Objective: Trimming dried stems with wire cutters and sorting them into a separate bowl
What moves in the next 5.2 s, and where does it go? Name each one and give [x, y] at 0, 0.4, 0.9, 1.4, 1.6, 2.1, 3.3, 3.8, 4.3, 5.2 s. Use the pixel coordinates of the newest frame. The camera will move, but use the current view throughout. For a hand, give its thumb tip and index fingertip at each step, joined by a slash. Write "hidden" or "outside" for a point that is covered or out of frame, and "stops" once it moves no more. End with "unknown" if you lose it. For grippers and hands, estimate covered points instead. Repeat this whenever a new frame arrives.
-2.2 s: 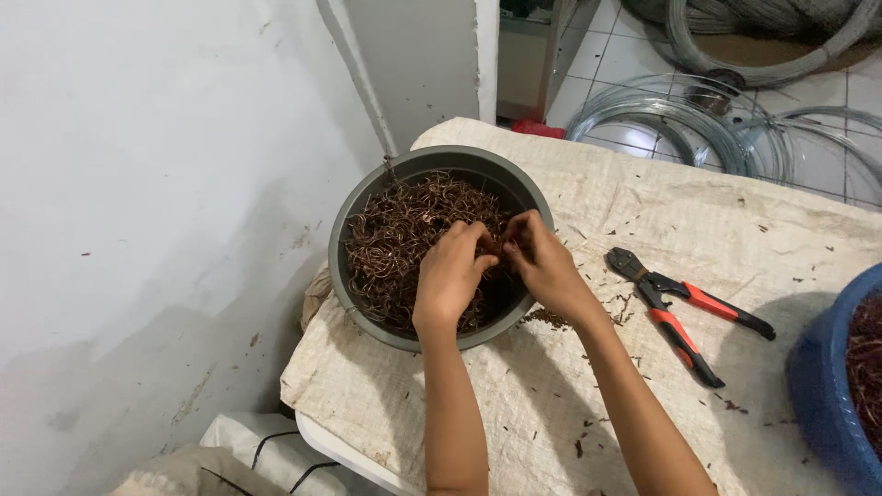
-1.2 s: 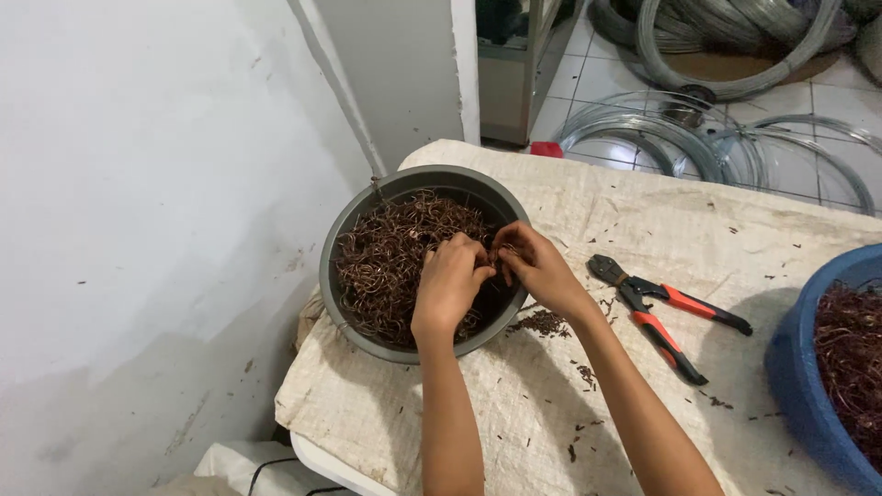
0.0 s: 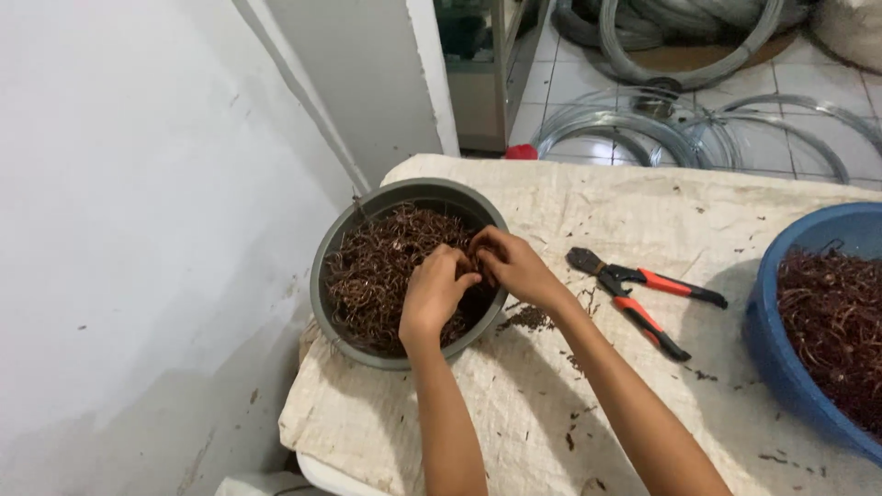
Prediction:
orange and black wire cutters: [624, 284] [624, 284] [624, 284] [624, 284] [624, 284] [624, 284] [625, 282] [628, 282] [624, 263] [640, 269]
thin brown dried stem: hidden [478, 256] [473, 259] [565, 267] [598, 272] [649, 267] [623, 249] [617, 249] [601, 238] [612, 225]
left hand: [481, 276]/[468, 269] [477, 276]/[467, 271] [470, 264]/[464, 260] [557, 269]/[554, 266] [589, 278]/[590, 268] [639, 290]/[629, 267] [620, 277]/[618, 270] [615, 277]/[614, 269] [598, 263]/[593, 259] [610, 248]/[604, 246]
right hand: [479, 252]/[469, 244] [481, 251]/[468, 245] [478, 272]/[474, 246] [568, 271]/[557, 268] [597, 279]/[592, 272] [659, 264]/[659, 264] [621, 322]/[660, 267] [644, 276]/[655, 257] [627, 295]/[629, 304] [633, 290]/[657, 250]

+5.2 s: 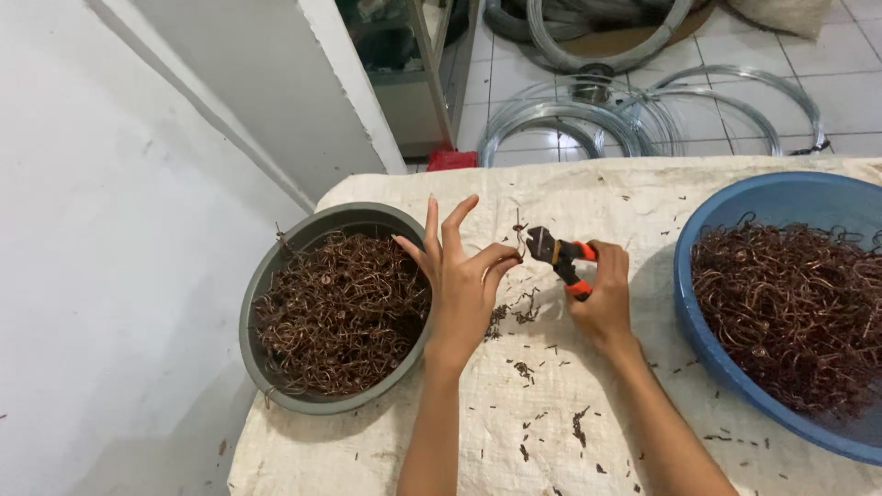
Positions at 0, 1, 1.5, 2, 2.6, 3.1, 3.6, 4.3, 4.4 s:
orange and black wire cutters: [573, 266] [572, 266] [563, 271] [564, 280] stops
thin brown dried stem: [520, 236] [531, 243] [511, 247] [498, 245] [539, 268] hidden hidden hidden hidden
left hand: [521, 259]/[516, 258] [531, 269]/[528, 267] [512, 262]/[504, 260] [504, 270]/[495, 269] [528, 279]/[522, 270] [687, 337]/[702, 286] [462, 285]/[450, 257] [369, 309]/[367, 289] [366, 314]/[362, 296]
right hand: [570, 288]/[585, 245] [567, 294]/[572, 254] [567, 292]/[578, 280] [561, 312]/[588, 262] [546, 282]/[548, 272] [777, 284]/[814, 247] [569, 290]/[577, 251] [402, 326]/[400, 302] [399, 320]/[398, 299]

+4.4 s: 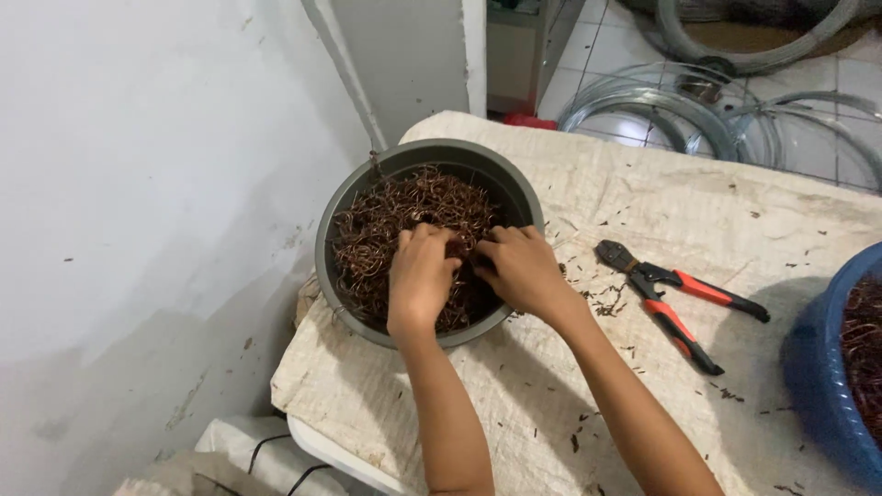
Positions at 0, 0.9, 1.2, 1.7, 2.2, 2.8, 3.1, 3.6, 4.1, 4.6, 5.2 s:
thin brown dried stem: hidden [498, 234] [594, 248] [690, 277] [682, 287] [673, 267] [676, 263] [684, 268] [675, 261] [690, 249] [686, 250]
left hand: [458, 259]/[455, 239] [485, 218]/[483, 217] [585, 246]/[577, 247] [676, 296]/[671, 285] [664, 291]/[660, 291] [668, 282]/[656, 279] [675, 273]/[662, 274] [668, 270]/[659, 262] [684, 261]/[674, 228] [670, 279]/[668, 253] [670, 274]/[667, 262]
right hand: [479, 275]/[481, 253] [504, 249]/[500, 236] [611, 265]/[602, 255] [702, 291]/[694, 293] [698, 297]/[688, 307] [675, 276]/[676, 291] [676, 274]/[679, 279] [716, 277]/[701, 293] [686, 267]/[668, 277] [679, 249]/[669, 255] [696, 257]/[684, 258]

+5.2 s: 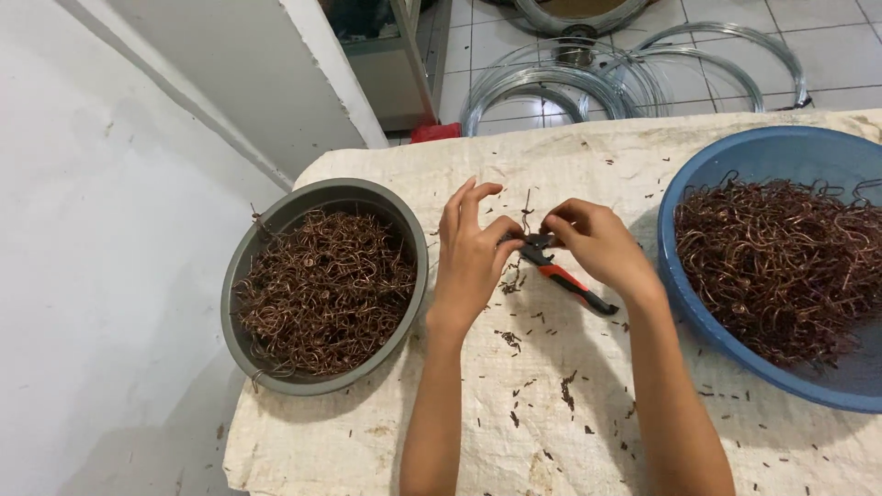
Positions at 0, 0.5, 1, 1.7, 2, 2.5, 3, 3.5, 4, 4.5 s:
orange and black wire cutters: [549, 255] [555, 254] [553, 251] [563, 233] [561, 236] [563, 242] [560, 248] [550, 247] [548, 263] [543, 269]
thin brown dried stem: [526, 218] [528, 218] [527, 225] [513, 200] [499, 200] [514, 218] [514, 219] [492, 213] [504, 216] [562, 247]
left hand: [523, 242]/[515, 233] [525, 245]/[518, 236] [527, 249]/[520, 241] [519, 224]/[506, 225] [506, 222]/[493, 222] [515, 241]/[507, 238] [513, 237]/[503, 235] [497, 229]/[488, 229] [509, 237]/[501, 234] [559, 261]/[560, 213]
right hand: [541, 220]/[539, 222] [561, 295]/[577, 232] [572, 252]/[582, 235] [568, 281]/[567, 279] [555, 284]/[557, 259] [573, 279]/[580, 223] [572, 277]/[574, 257] [559, 276]/[563, 263] [541, 294]/[563, 249] [574, 265]/[574, 255]

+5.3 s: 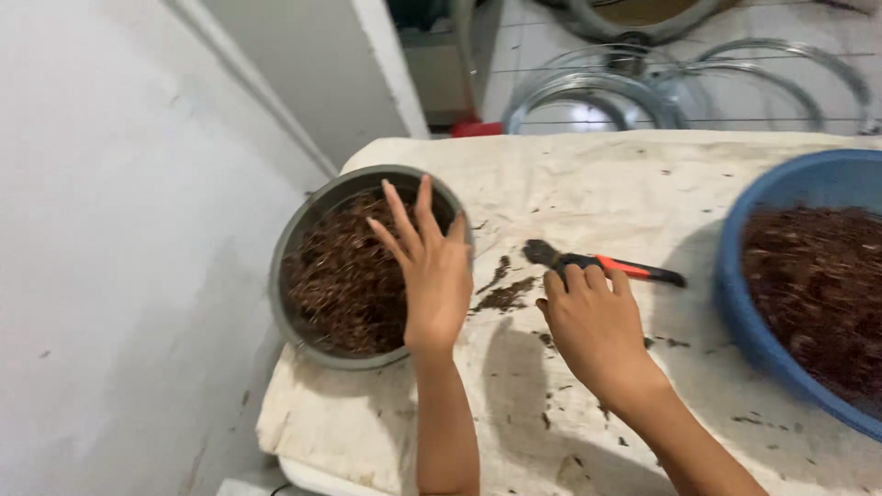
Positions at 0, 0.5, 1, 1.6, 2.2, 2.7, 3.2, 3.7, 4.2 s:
thin brown dried stem: hidden hidden hidden hidden hidden hidden [475, 258] [569, 249] [561, 244]
left hand: [474, 252]/[465, 220] [386, 260]/[388, 247] [394, 260]/[398, 251] [420, 265]/[418, 259] [415, 271]/[413, 268] [422, 262]/[409, 257] [468, 245]/[460, 236] [563, 255]/[557, 248] [558, 244]/[549, 240]
right hand: [547, 308]/[554, 282] [409, 285]/[409, 257] [412, 285]/[415, 259] [437, 244]/[432, 236] [430, 249]/[429, 237] [434, 243]/[433, 234] [480, 270]/[482, 264] [578, 260]/[573, 249] [568, 258]/[566, 250]

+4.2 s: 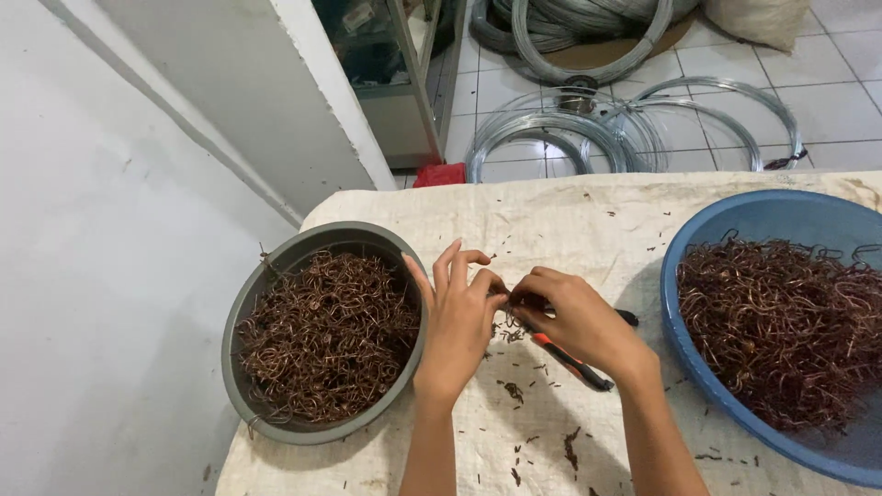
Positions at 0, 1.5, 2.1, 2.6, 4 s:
thin brown dried stem: [509, 299] [517, 292] [523, 291] [540, 295] [533, 277]
left hand: [506, 299]/[497, 295] [516, 304]/[509, 300] [521, 305]/[515, 298] [552, 335]/[534, 326] [543, 317]/[531, 294]
right hand: [516, 312]/[514, 305] [523, 301]/[521, 293] [529, 306]/[529, 296] [551, 296]/[551, 291] [543, 285]/[545, 278]

